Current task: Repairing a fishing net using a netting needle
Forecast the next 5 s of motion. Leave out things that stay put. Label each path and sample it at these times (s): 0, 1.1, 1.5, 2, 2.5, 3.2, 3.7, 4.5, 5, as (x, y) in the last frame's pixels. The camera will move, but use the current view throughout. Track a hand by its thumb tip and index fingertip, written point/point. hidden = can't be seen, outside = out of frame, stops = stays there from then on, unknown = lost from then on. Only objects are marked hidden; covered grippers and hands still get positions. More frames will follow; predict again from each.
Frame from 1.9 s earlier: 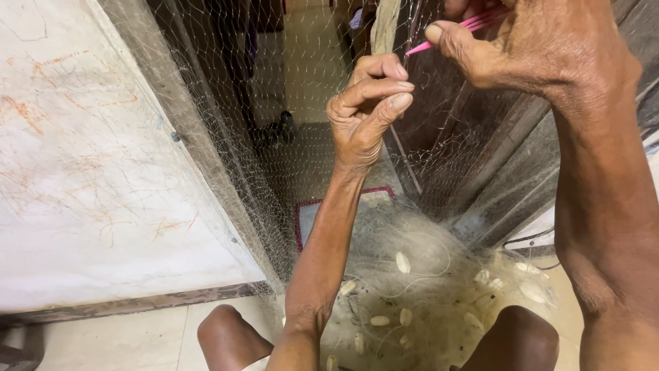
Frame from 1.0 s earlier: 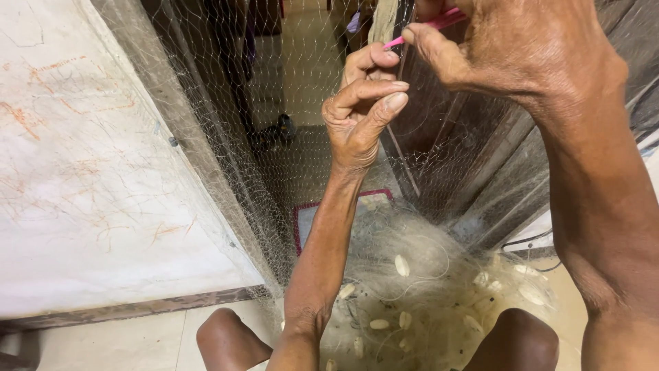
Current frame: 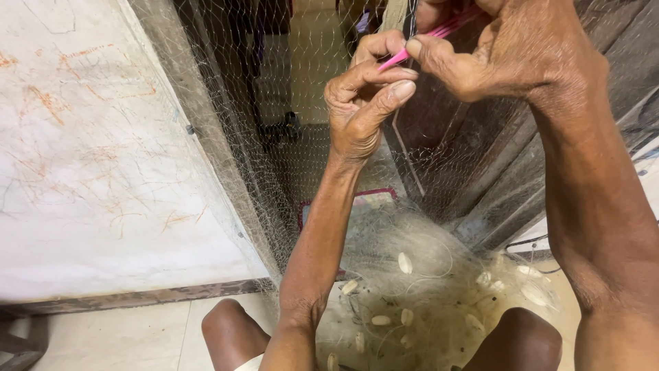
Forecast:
pink netting needle: (437, 34) (437, 40) (367, 99) (586, 266) (533, 309) (389, 362) (361, 339) (345, 339) (346, 342)
translucent fishing net with white floats: (383, 173) (385, 176) (394, 206) (399, 176) (397, 175) (398, 179) (401, 181) (397, 179) (396, 178)
left hand: (413, 93)/(411, 80) (409, 96)/(404, 84) (403, 87)/(401, 80) (401, 89)/(401, 78) (394, 90)/(395, 78) (391, 97)/(389, 88) (384, 86)/(383, 80) (377, 83)/(378, 75) (382, 79)/(381, 72)
right hand: (423, 52)/(434, 26) (389, 70)/(374, 53) (311, 116)/(310, 129) (638, 293)/(651, 267) (498, 301)/(481, 293) (370, 353)/(357, 335) (330, 350)/(312, 337) (305, 359)/(294, 345) unknown

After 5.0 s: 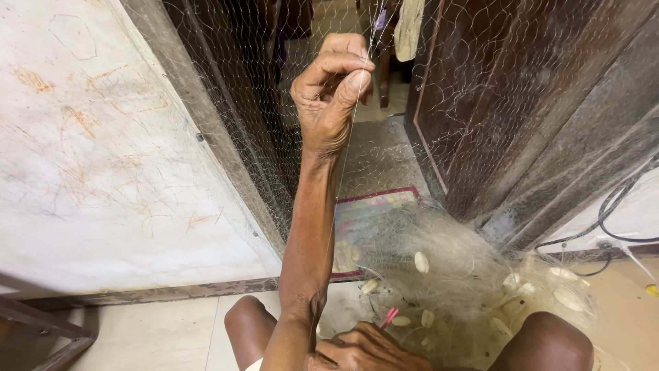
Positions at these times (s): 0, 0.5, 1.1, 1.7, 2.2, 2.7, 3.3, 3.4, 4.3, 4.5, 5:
pink netting needle: (352, 338) (355, 341) (344, 337) (345, 331) (361, 336) (384, 343) (456, 104) (472, 99) (435, 83) (435, 83) (426, 58)
translucent fishing net with white floats: (389, 175) (396, 177) (393, 177) (399, 177) (396, 177) (392, 178) (397, 179) (400, 179) (407, 172) stops
left hand: (370, 77)/(368, 71) (378, 84)/(377, 73) (388, 83)/(383, 73) (344, 68)/(352, 68) (339, 65)/(347, 62) (359, 74)/(361, 72) (380, 78)/(382, 75) (389, 79)/(391, 73) (399, 79)/(403, 71) (402, 82)/(407, 73) (415, 78)/(417, 76)

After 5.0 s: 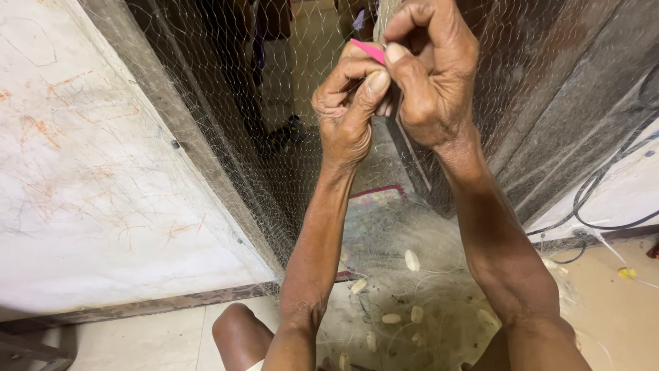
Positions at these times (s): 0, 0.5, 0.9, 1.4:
pink netting needle: (393, 62) (367, 65) (339, 208) (468, 88)
translucent fishing net with white floats: (383, 176) (377, 191) (378, 158) (367, 179)
left hand: (385, 82)/(387, 80) (373, 75)/(385, 74) (372, 71)/(372, 67) (366, 81)/(368, 77)
right hand: (398, 55)/(392, 33) (363, 53)/(357, 40) (311, 245)/(297, 249) (412, 93)/(396, 80)

